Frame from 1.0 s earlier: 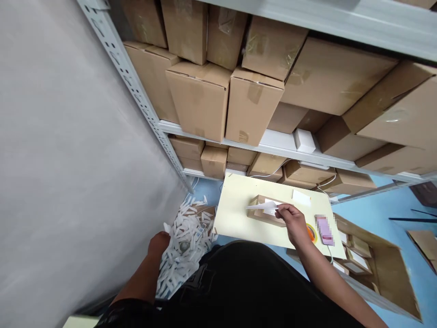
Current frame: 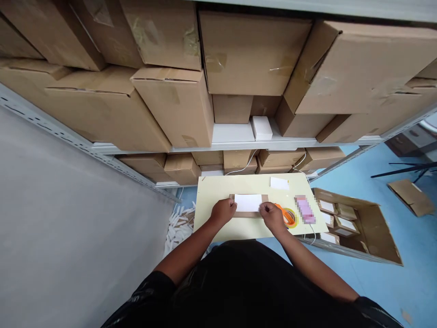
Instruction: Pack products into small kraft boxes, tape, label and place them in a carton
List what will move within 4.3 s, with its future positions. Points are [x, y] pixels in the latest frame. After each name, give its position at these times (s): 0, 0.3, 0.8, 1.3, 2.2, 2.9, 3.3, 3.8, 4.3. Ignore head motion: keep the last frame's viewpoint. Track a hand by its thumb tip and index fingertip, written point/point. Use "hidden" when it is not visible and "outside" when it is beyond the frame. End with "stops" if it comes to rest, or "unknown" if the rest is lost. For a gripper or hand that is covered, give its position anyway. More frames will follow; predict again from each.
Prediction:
white shipping label: [248, 202] [248, 204] [247, 203] [248, 203] [295, 192] [405, 212] [422, 219] hidden hidden
small sealed kraft box: [248, 207] [248, 207] [248, 207] [247, 206] [275, 187] [346, 208] [365, 220] [357, 234] [357, 234]
left hand: [235, 204]/[234, 210] [237, 205]/[235, 210] [235, 206]/[239, 200] [234, 214]/[231, 202] [273, 187]/[272, 180] [387, 197]/[376, 195] unknown
right hand: [260, 208]/[260, 210] [262, 209]/[259, 208] [258, 208]/[256, 202] [265, 210]/[265, 205] [324, 207]/[317, 200] outside/[426, 231] outside [423, 266]/[411, 266] unknown

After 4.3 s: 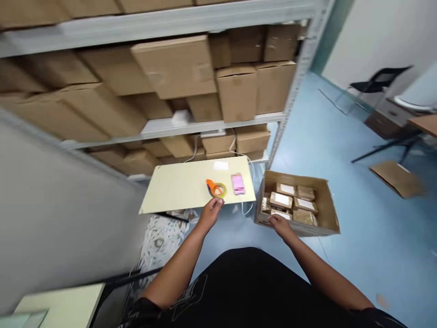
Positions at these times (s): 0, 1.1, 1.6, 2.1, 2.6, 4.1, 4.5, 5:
green product box: hidden outside outside outside outside [153, 180] [151, 181] [158, 180]
left hand: [221, 200]/[223, 203] outside outside outside outside [157, 178]/[156, 179] [148, 182]/[153, 179] [157, 187]/[162, 180]

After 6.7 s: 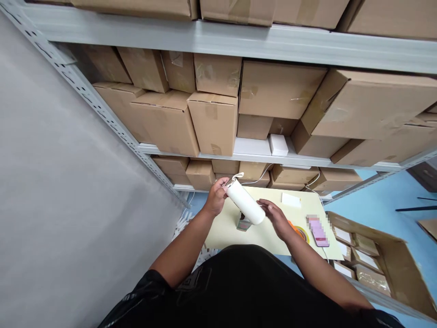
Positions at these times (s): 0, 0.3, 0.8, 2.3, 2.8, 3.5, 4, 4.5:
white bottle with strap: [244, 201] [249, 197] [248, 203] [262, 188] [260, 191] [262, 199] [260, 199] [264, 195]
left hand: [228, 187]/[232, 182] [235, 185]/[239, 179] [242, 198]/[254, 193] [244, 192]/[271, 211] [254, 206]/[255, 198] [260, 217]/[259, 199] [265, 216]/[258, 200] [246, 211]/[248, 209]
right hand: [268, 207]/[260, 203] [256, 210]/[254, 198] [262, 195]/[256, 190] [270, 170]/[263, 176] [272, 178]/[264, 177] [263, 189]/[264, 181] [270, 183]/[263, 179] [266, 184]/[269, 177]

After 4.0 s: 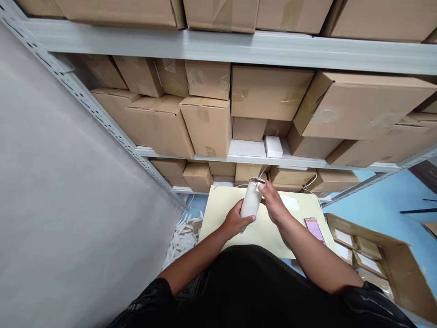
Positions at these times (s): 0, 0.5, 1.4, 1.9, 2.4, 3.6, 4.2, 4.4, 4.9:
green product box: [239, 224] [240, 221] [245, 219] [247, 215] [247, 215] [249, 218] [247, 221] [245, 220] [222, 193]
white bottle with strap: [251, 200] [256, 197] [250, 204] [248, 215] [248, 216] hidden hidden hidden hidden
left hand: [256, 217]/[252, 202] [240, 213]/[243, 211] [242, 227]/[244, 207] [243, 229]/[244, 205] [244, 228]/[244, 205] [244, 223]/[247, 217] [244, 233]/[239, 214] [243, 232]/[239, 216] [222, 201]/[220, 192]
right hand: [260, 184]/[254, 181] [258, 186]/[262, 178] [252, 202]/[258, 191] [247, 223]/[250, 210] [246, 226]/[248, 211] [250, 226]/[252, 213] [250, 236]/[248, 223] [247, 233]/[245, 221] [224, 206]/[226, 197]

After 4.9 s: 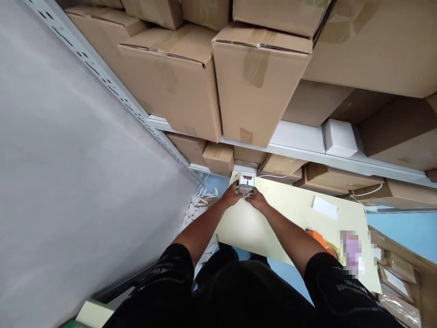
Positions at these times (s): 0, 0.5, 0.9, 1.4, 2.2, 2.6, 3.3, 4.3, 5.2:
left hand: [245, 195]/[243, 182] [235, 215]/[233, 209] [249, 271]/[244, 265] outside unknown
right hand: [245, 199]/[248, 188] [256, 215]/[256, 210] [271, 241]/[268, 239] outside/[246, 327] unknown

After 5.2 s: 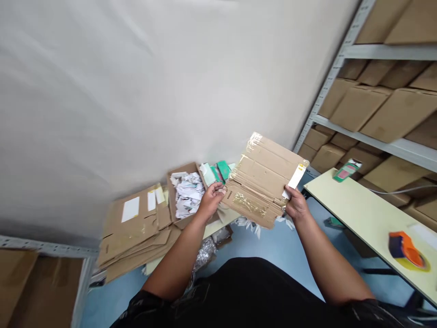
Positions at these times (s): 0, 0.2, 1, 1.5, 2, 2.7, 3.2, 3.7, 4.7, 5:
foldable kraft box with old tape: [265, 180] [306, 185] [379, 192] [389, 194] [392, 194] [384, 187] [381, 192] [375, 193] [374, 200] [372, 199]
orange tape dispenser: [408, 251] [408, 251] [408, 251] [408, 251] [408, 251] [408, 251] [408, 251] [408, 251] [397, 239] [398, 242]
left hand: [225, 191]/[224, 186] [278, 189]/[278, 194] [357, 179]/[352, 186] [380, 182]/[377, 188] [387, 179]/[380, 182] [359, 192]/[370, 181] [368, 183]/[370, 180] [364, 184]/[374, 177] [364, 188]/[367, 189] [363, 190]/[368, 193]
right hand: [284, 188]/[285, 183] [329, 196]/[325, 194] [396, 195]/[405, 196] [403, 202]/[413, 199] [421, 201]/[418, 202] [391, 201]/[402, 194] [400, 202]/[398, 204] [395, 201]/[397, 201] [395, 235]/[401, 239] [398, 237]/[400, 242]

